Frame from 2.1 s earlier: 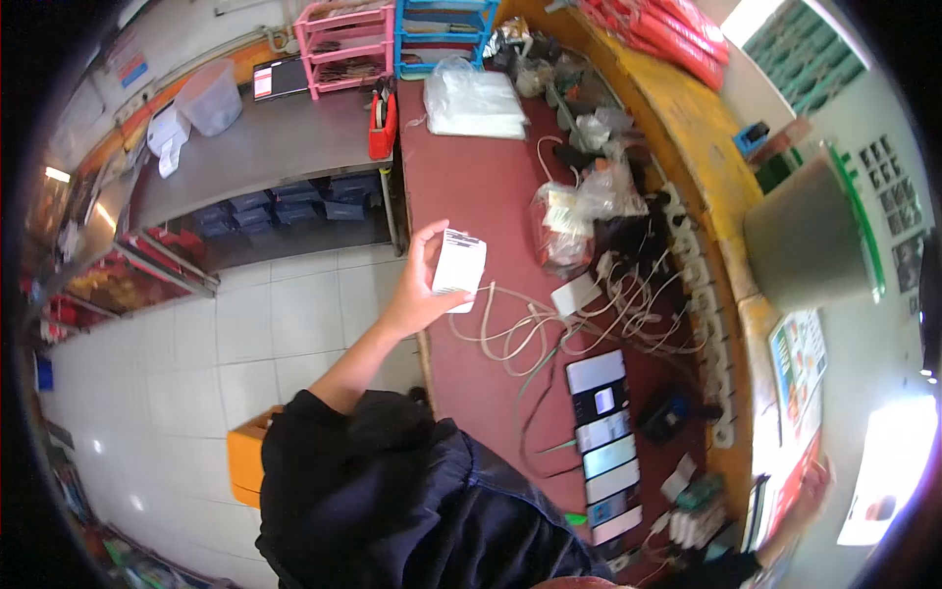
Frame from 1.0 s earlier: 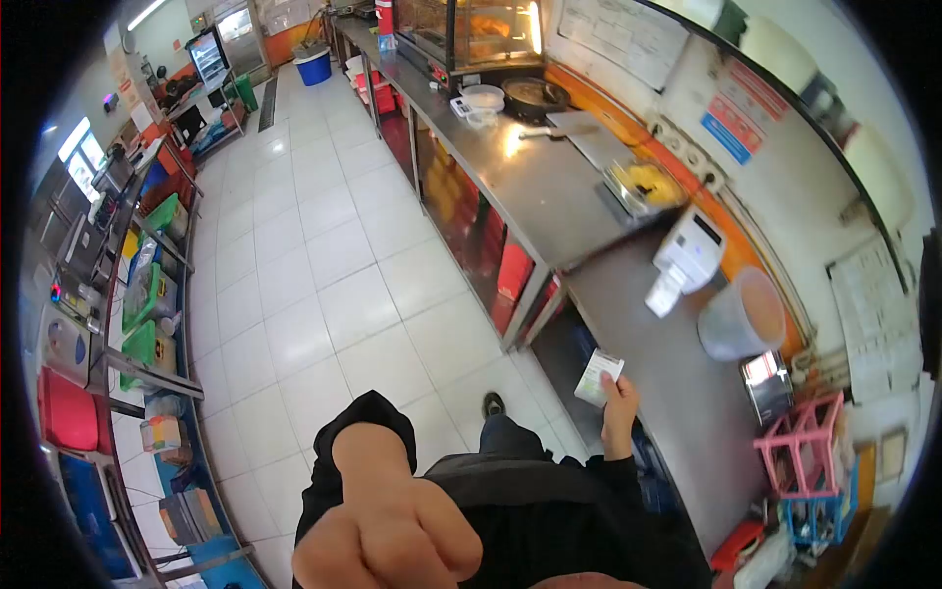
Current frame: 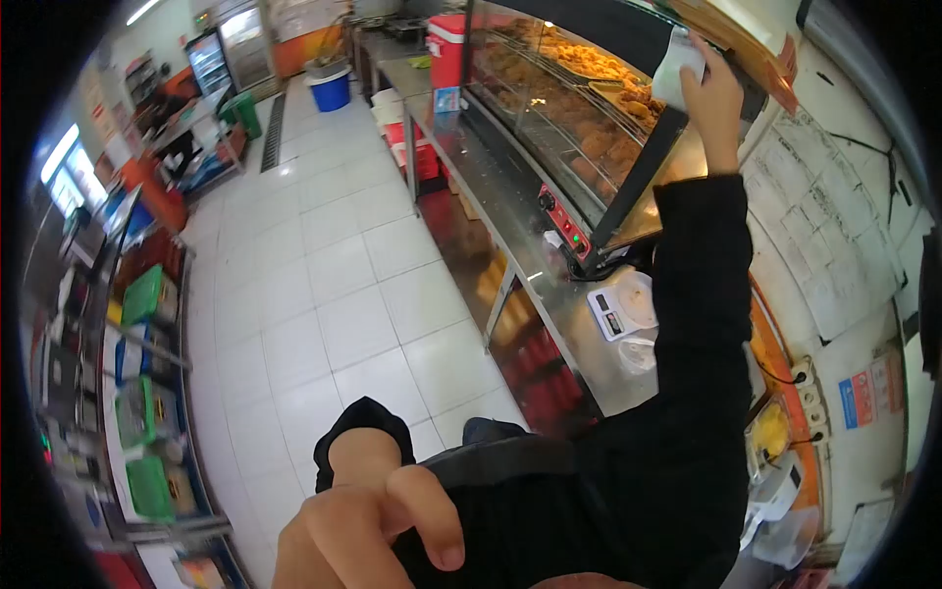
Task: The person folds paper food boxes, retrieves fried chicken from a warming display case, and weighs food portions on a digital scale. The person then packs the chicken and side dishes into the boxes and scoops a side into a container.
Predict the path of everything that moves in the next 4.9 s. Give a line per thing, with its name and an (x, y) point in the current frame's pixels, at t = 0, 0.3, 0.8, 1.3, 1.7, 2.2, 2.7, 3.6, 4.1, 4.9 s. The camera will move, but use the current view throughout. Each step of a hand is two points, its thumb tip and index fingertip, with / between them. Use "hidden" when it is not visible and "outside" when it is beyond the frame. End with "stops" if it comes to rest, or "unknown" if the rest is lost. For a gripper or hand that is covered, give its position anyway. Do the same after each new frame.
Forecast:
white paper receipt: (677, 68) (670, 46) (584, 2) hidden hidden hidden hidden (622, 7) stops
red cooler lid: (449, 24) (449, 24) (449, 24) (449, 24) (459, 16) (464, 4) outside (463, 28) stops
paper-wrapped rice portion: hidden hidden hidden hidden hidden hidden hidden (461, 245) (536, 303) (634, 383)
left hand: outside (268, 120)/(268, 149) (284, 28)/(284, 33) (322, 11)/(327, 5) (446, 31)/(455, 20) outside outside outside outside outside
right hand: (690, 69)/(693, 37) (669, 29)/(679, 17) outside (632, 9)/outside (677, 28)/(699, 23) (442, 15)/(443, 12) (478, 45)/(497, 43) (457, 224)/(472, 233) (550, 293)/(553, 290) (635, 374)/(660, 393)

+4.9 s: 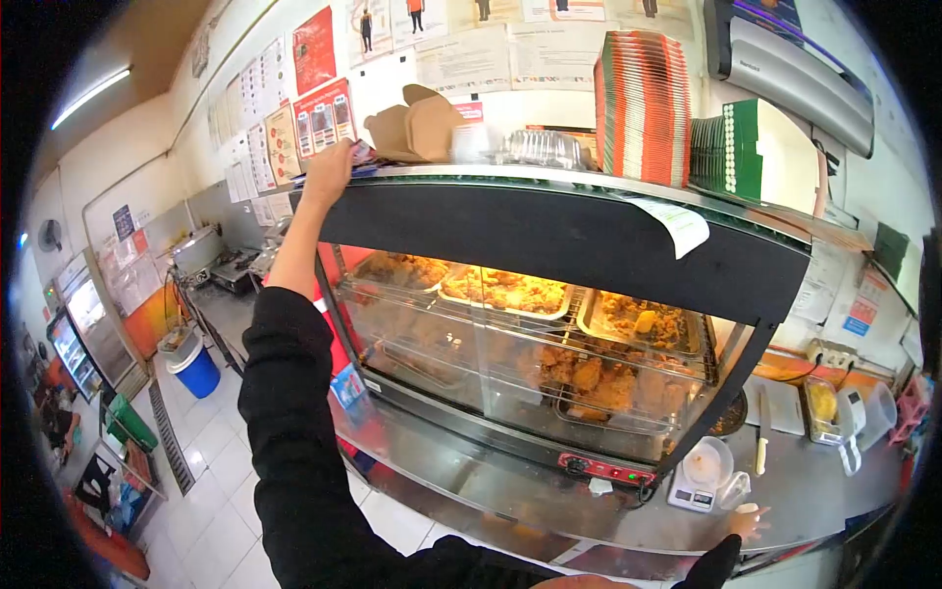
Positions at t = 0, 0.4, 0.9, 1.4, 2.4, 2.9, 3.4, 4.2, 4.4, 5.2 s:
blue paper food box: (353, 162) (344, 170) (324, 175) (331, 164) (295, 166) (281, 169) (290, 159) outside (794, 152) hidden
small clear plastic cup: (475, 143) (475, 143) (475, 143) (475, 143) (475, 143) (475, 143) (475, 143) (475, 143) (480, 143) (661, 406)
left hand: (354, 147)/(349, 147) (339, 181)/(332, 146) (313, 181)/(321, 175) (312, 168)/(320, 162) (314, 164)/(326, 171) (312, 167)/(325, 163) (310, 176)/(321, 170) (403, 128)/(411, 97) (485, 148)/(510, 108) (543, 138)/(527, 102)
right hand: (744, 511)/(772, 503) (488, 310)/(467, 279) (321, 178)/(345, 166) (318, 166)/(338, 159) (289, 165)/(307, 157) (276, 172)/(292, 166) (284, 158)/(289, 148) (528, 7)/outside unknown

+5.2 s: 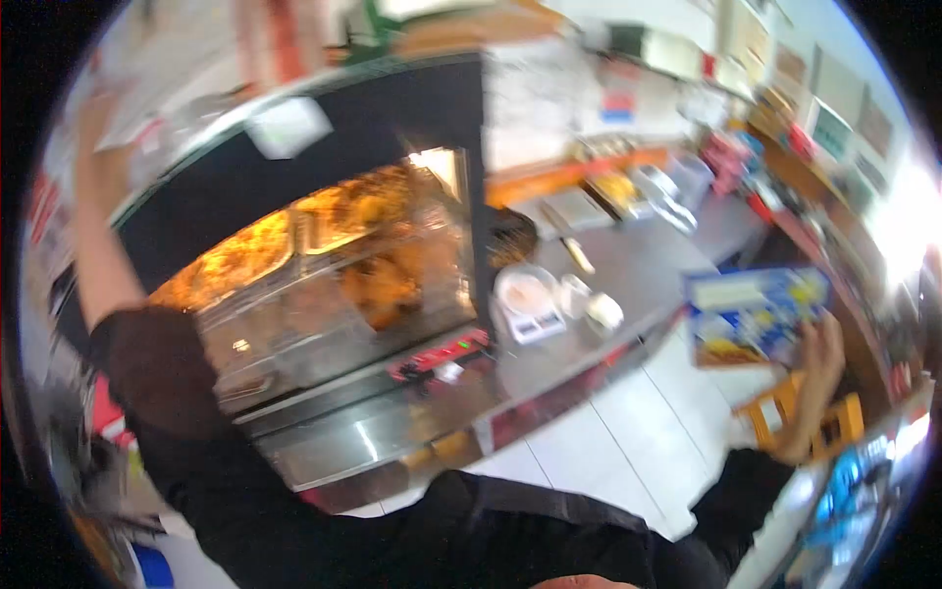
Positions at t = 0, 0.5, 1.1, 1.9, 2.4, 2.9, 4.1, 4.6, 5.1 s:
paper-wrapped rice portion: (603, 312) (603, 312) (641, 283) (699, 239) (699, 239) hidden (684, 234) (664, 260) (665, 256)
blue paper food box: (754, 315) (644, 269) (661, 241) (659, 245) (663, 240) (669, 238) hidden (661, 253) (661, 260)
small clear plastic cup: (419, 281) (552, 336) (609, 257) (608, 249) stops
left hand: (178, 114)/(162, 92) (571, 347)/(544, 305) (620, 261)/(598, 249) (662, 259)/(640, 236) (647, 268)/(644, 244) (671, 260)/(665, 249) unknown
right hand: (807, 328)/(811, 312) (644, 301)/(644, 292) (642, 292)/(637, 275) (665, 258)/(669, 247) (670, 233)/(665, 215) (667, 230)/(656, 217) (685, 239)/(680, 228) (657, 268)/(651, 253) (672, 262)/(660, 259)

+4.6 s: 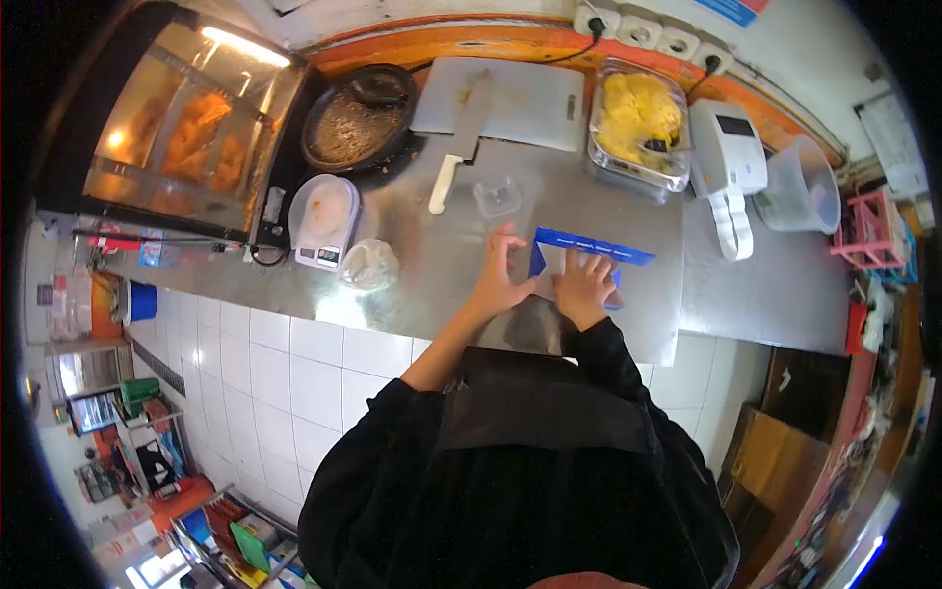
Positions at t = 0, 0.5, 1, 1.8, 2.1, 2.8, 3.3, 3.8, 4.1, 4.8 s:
white paper receipt: hidden hidden hidden hidden hidden hidden (97, 126) (97, 126) (127, 191) (194, 281)
small clear plastic cup: (497, 197) (497, 197) (497, 197) (492, 193) (307, 213) (301, 218) stops
clear plastic glove: (368, 265) (403, 219) (493, 100) stops
sliding glass door: hidden hidden hidden hidden hidden (119, 234) (107, 240) (112, 228) (91, 247) (91, 247)
left hand: (531, 275)/(514, 234) (405, 229)/(405, 209) (330, 264)/(305, 257) (337, 260)/(284, 235) (274, 273)/(243, 269) (140, 224)/(121, 222) (116, 234)/(107, 241) (116, 228)/(110, 237) (96, 269)/(93, 267) (175, 305)/(186, 289)
right hand: (555, 280)/(575, 248) (501, 317)/(501, 290) (356, 216)/(370, 199) (479, 210)/(500, 165) (326, 230)/(312, 186) (245, 263)/(242, 256) (238, 262)/(240, 260) (243, 262)/(244, 259) (225, 281)/(219, 268) (178, 281)/(192, 285)

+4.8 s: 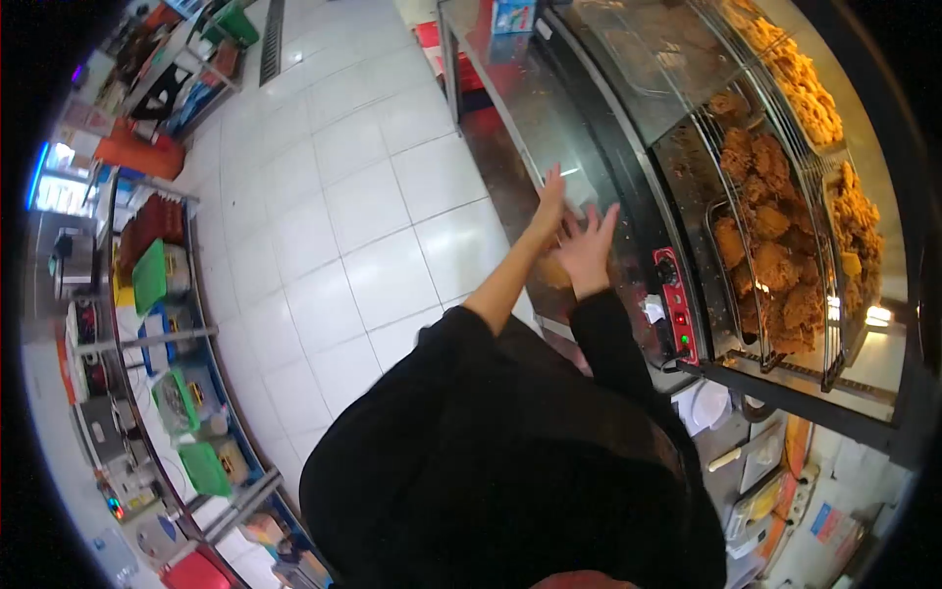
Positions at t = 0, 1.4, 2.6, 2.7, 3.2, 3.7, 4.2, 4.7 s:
left hand: (538, 174)/(547, 164) (882, 357)/(918, 295) unknown

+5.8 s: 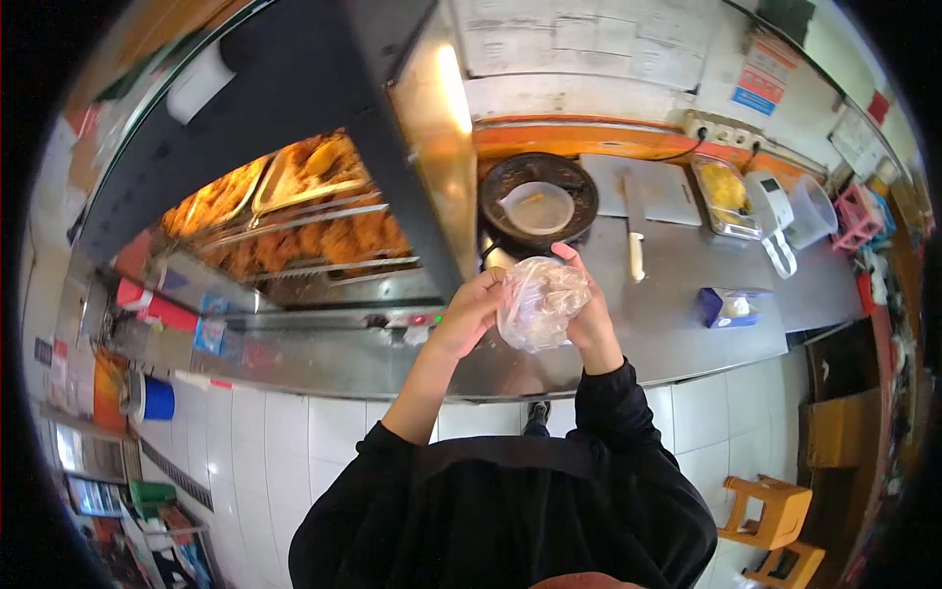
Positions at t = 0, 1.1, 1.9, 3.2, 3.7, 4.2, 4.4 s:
clear plastic glove: (540, 302) (361, 476) (278, 473) (291, 257) (292, 247) (299, 244) (309, 227)
left hand: (500, 281)/(513, 281) (345, 471)/(352, 458) (295, 510)/(272, 513) (300, 378)/(294, 368) (288, 358)/(286, 348) (279, 364)/(277, 355) (276, 366)/(275, 357)
right hand: (565, 269)/(552, 244) (358, 484)/(338, 481) (286, 467)/(274, 445) (254, 270)/(265, 223) (256, 260)/(263, 217) (259, 253)/(272, 220) (275, 243)/(285, 219)

